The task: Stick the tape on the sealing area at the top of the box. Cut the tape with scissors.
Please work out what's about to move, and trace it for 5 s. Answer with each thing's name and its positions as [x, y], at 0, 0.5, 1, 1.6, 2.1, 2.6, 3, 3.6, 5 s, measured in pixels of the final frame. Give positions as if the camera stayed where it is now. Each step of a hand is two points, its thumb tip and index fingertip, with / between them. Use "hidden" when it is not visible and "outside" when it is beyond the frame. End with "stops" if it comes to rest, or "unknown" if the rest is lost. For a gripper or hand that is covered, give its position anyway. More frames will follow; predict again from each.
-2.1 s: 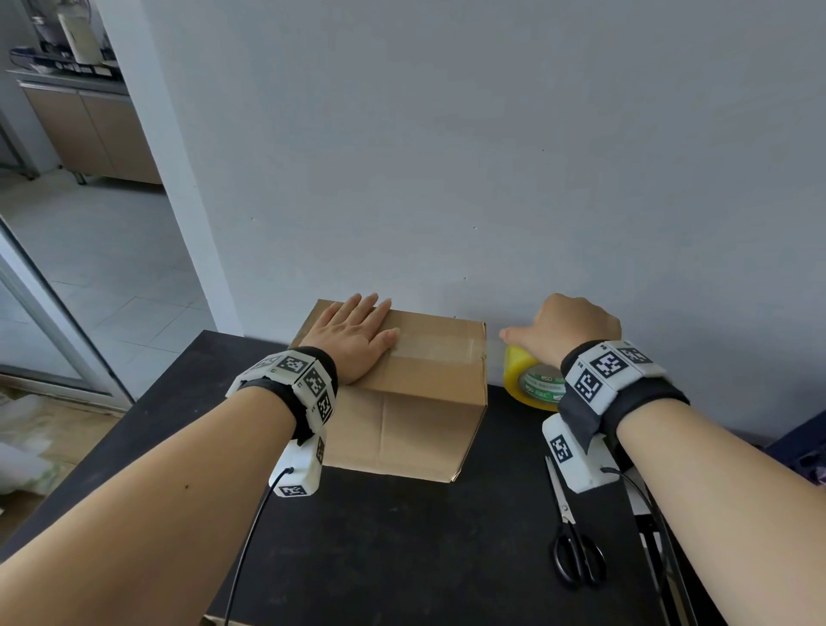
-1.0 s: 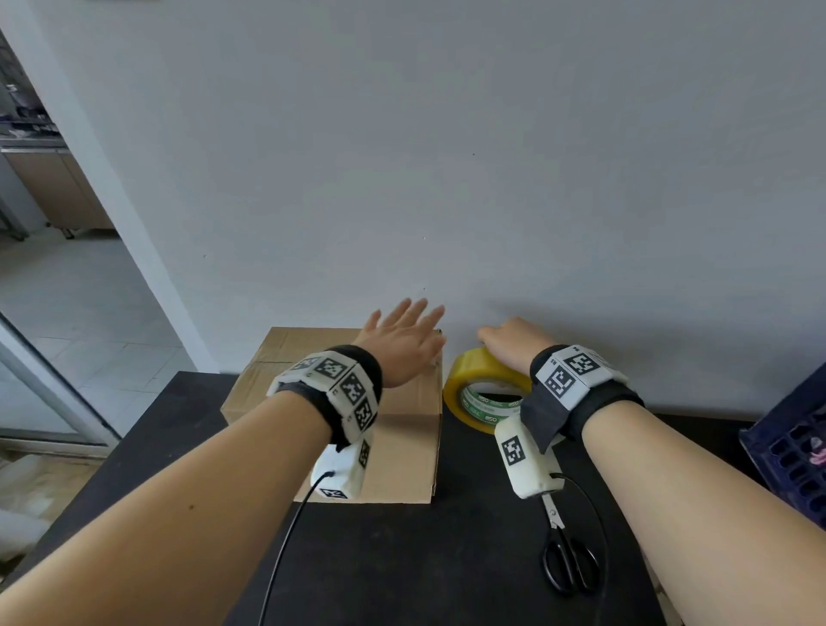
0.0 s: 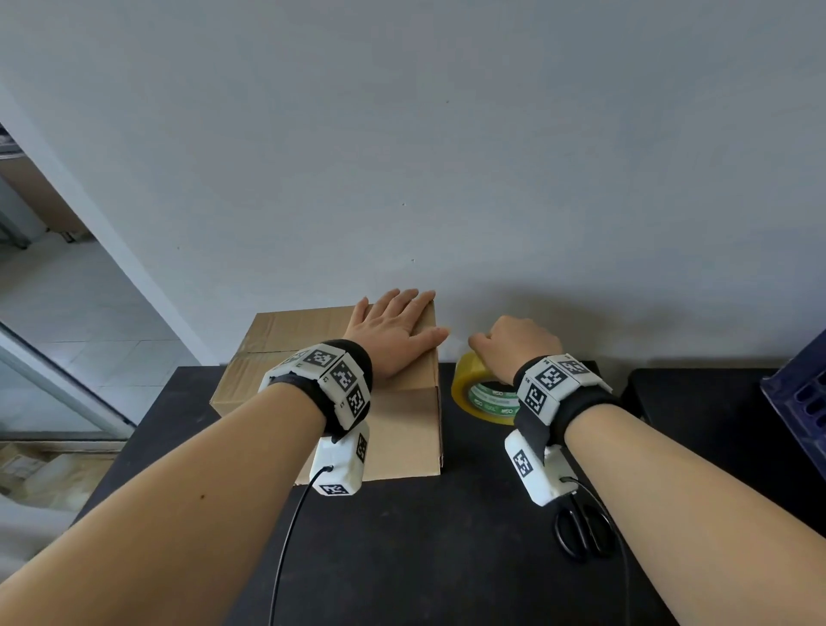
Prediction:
yellow roll of packing tape: [494, 387] [489, 388] [481, 383] [496, 352] [492, 336] [497, 337] [494, 337] [490, 337] [507, 321]
black-handled scissors: [573, 503] [573, 503] [573, 503] [573, 503] [573, 503] [573, 503] [573, 503] [544, 472] [506, 413]
left hand: [445, 327]/[433, 289] [437, 342]/[432, 284] [429, 349]/[445, 289] [447, 298]/[440, 294] [474, 338]/[458, 318] [481, 327]/[459, 317] [478, 323]/[456, 313] [479, 316]/[455, 312] [496, 306]/[470, 300]
right hand: [481, 337]/[500, 361] [464, 337]/[483, 372] [508, 408]/[507, 377] [517, 346]/[514, 312] [511, 315]/[486, 282] [596, 412]/[585, 414] [584, 523]/[595, 524] [557, 512]/[560, 512] [496, 424]/[502, 450]

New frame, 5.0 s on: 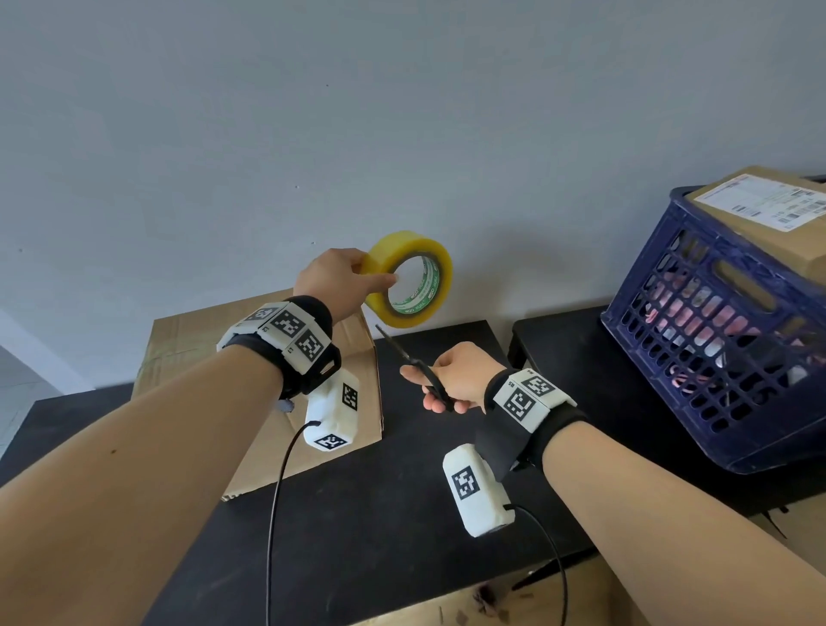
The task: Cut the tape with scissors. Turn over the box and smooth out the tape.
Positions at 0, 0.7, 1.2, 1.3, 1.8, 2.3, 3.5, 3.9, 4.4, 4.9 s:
brown cardboard box: [261, 391] [261, 391] [261, 391] [261, 391] [261, 391] [261, 391] [261, 394] [269, 393] [239, 399] [221, 391]
yellow roll of packing tape: [408, 279] [482, 334] [457, 377] [453, 381] [449, 404] stops
black-handled scissors: [418, 365] [524, 387] [498, 420] [495, 414] [490, 395] [492, 409] stops
left hand: [397, 269]/[373, 269] [484, 317]/[461, 314] [445, 367]/[431, 376] [440, 376]/[427, 379] [445, 328]/[440, 322] [346, 262]/[362, 244] [167, 349]/[126, 334] [190, 345]/[166, 362] [191, 361]/[171, 372] [176, 325]/[148, 305]
right hand: [411, 374]/[419, 394] [533, 392]/[541, 408] [508, 422]/[517, 424] [508, 417]/[518, 417] [493, 411]/[505, 413] [425, 318]/[410, 319] [322, 319]/[362, 335] [326, 327]/[348, 295] [264, 360]/[263, 325] [274, 331]/[267, 299]

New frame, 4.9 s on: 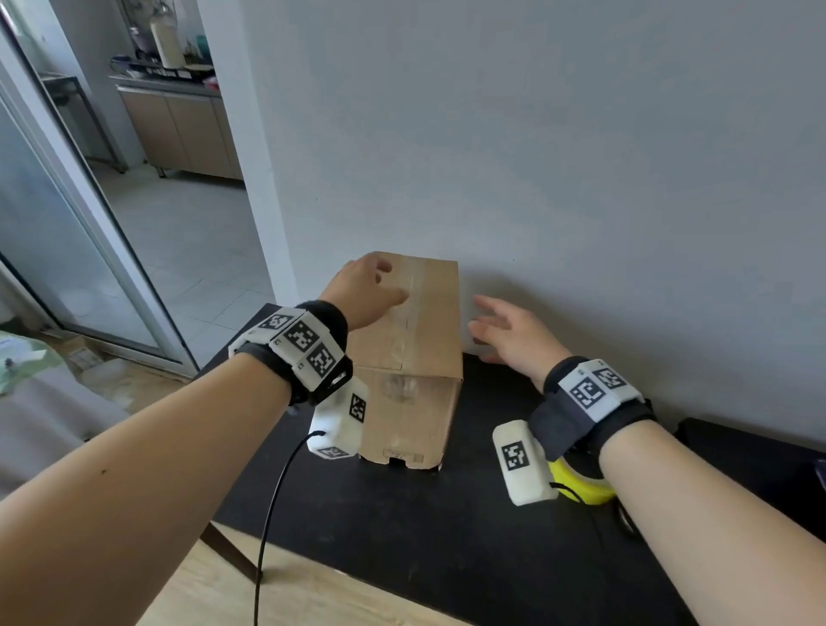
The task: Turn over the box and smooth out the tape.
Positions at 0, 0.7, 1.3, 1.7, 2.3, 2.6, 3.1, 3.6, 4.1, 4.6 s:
yellow roll of packing tape: [583, 472] [583, 472] [585, 456] [633, 381] [627, 321] [601, 298] [605, 295] [623, 294] [628, 298] [623, 301]
left hand: [407, 289]/[390, 267] [586, 400]/[574, 389] [561, 436]/[547, 441] [593, 392]/[592, 406] [599, 289]/[607, 246] [566, 249]/[573, 251] [564, 246]/[572, 255] [586, 250]/[569, 255] [589, 247]/[576, 252] [583, 252]/[577, 260]
right hand: [471, 323]/[472, 295] [667, 471]/[661, 468] [636, 461]/[631, 465] [663, 367]/[637, 375] [654, 280]/[628, 287] [626, 292]/[600, 278] [630, 284]/[613, 276] [657, 248]/[627, 261] [656, 273]/[646, 280] [651, 281]/[649, 286]

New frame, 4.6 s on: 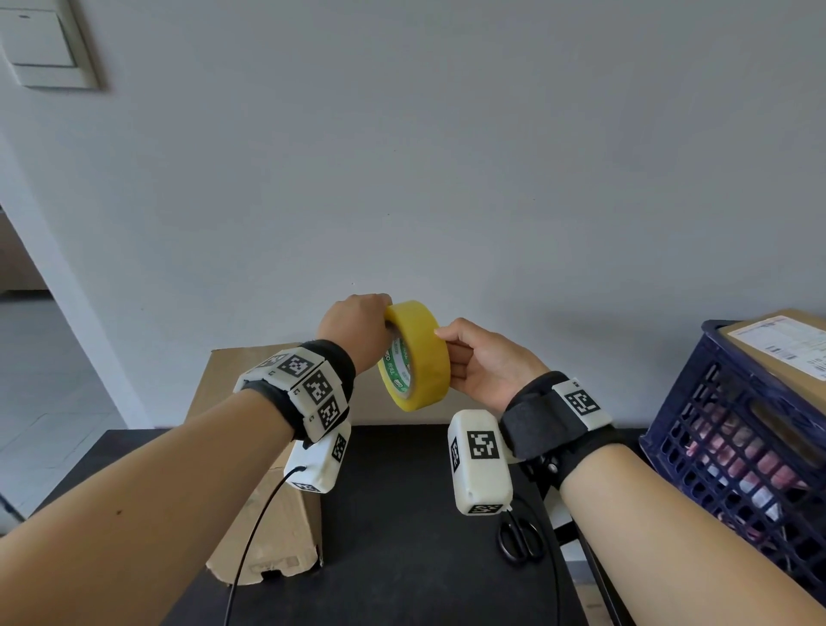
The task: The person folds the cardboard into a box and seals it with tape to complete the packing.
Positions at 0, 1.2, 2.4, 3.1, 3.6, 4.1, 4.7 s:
yellow roll of packing tape: [413, 355] [406, 359] [383, 310] [358, 297] [238, 307] [168, 330] [144, 332]
left hand: [385, 317]/[384, 324] [427, 362]/[415, 356] [411, 339]/[384, 323] [390, 324]/[364, 309] [275, 244]/[249, 296] [224, 264]/[196, 304] [208, 265]/[189, 305]
right hand: [432, 333]/[431, 338] [436, 321]/[443, 320] [411, 276]/[406, 267] [375, 265]/[384, 262] [287, 285]/[283, 287] [229, 309]/[225, 313] [215, 308]/[203, 308]

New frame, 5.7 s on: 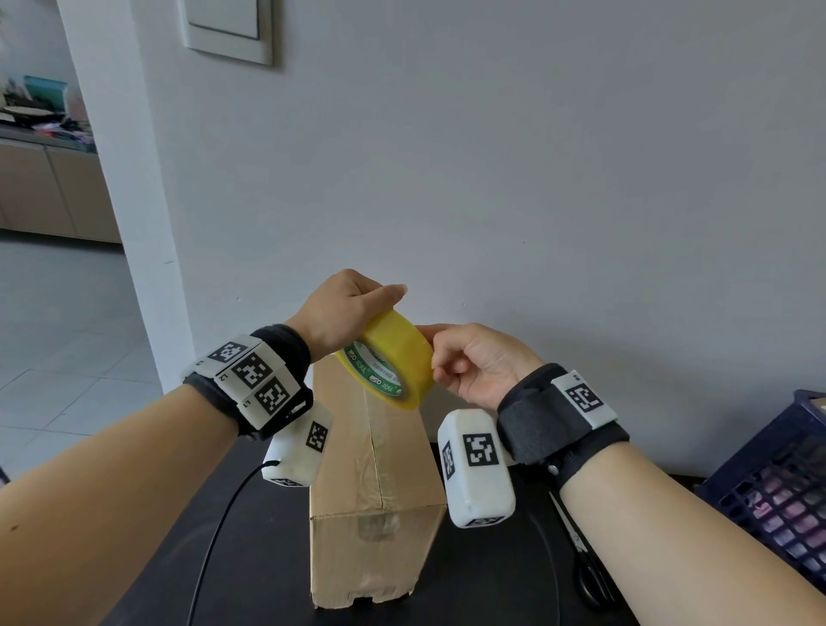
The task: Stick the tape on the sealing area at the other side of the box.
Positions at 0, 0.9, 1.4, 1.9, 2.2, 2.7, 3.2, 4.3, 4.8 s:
yellow roll of packing tape: [385, 359] [388, 358] [373, 346] [360, 356] [358, 362] [363, 360] [354, 347] [443, 330] [448, 343]
left hand: [408, 285]/[370, 326] [407, 288]/[376, 316] [385, 284]/[370, 309] [380, 292]/[362, 315] [368, 299]/[359, 322] [364, 296]/[365, 314] [341, 294]/[334, 312] [409, 261]/[400, 281] [382, 286]/[376, 295]
right hand: [427, 363]/[406, 338] [423, 331]/[417, 328] [432, 321]/[417, 311] [424, 314]/[416, 321] [419, 342]/[423, 348] [401, 318]/[395, 310] [403, 291]/[399, 291] [439, 331]/[457, 324] [429, 332]/[454, 329]

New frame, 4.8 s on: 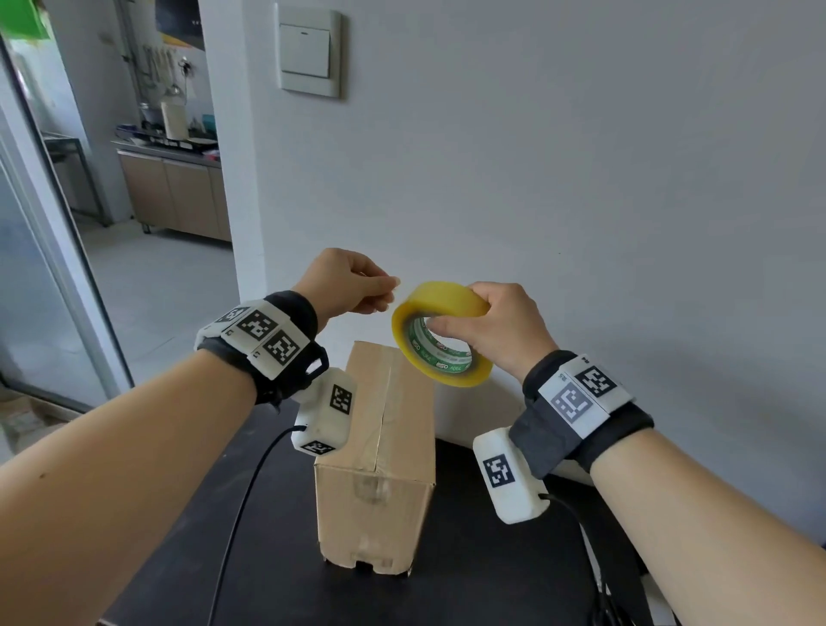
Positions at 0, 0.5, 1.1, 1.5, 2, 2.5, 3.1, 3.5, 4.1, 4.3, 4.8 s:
yellow roll of packing tape: [444, 333] [447, 392] [494, 486] [498, 509] [504, 506] [497, 502] [495, 501] [494, 509] stops
left hand: [397, 278]/[391, 286] [371, 334]/[361, 352] [326, 418]/[315, 433] [312, 428]/[302, 443] [330, 426]/[308, 443] [323, 443]/[301, 460] [325, 436]/[303, 453] [327, 443]/[304, 457] [359, 430]/[335, 413] [403, 465]/[344, 401] [338, 436]/[321, 416]
right hand: [425, 320]/[454, 322] [423, 316]/[488, 342] [439, 426]/[506, 435] [436, 453]/[495, 479] [440, 457]/[488, 466] [437, 459]/[487, 458] [433, 462]/[468, 459] [427, 469]/[480, 461] [419, 475]/[477, 467] stops

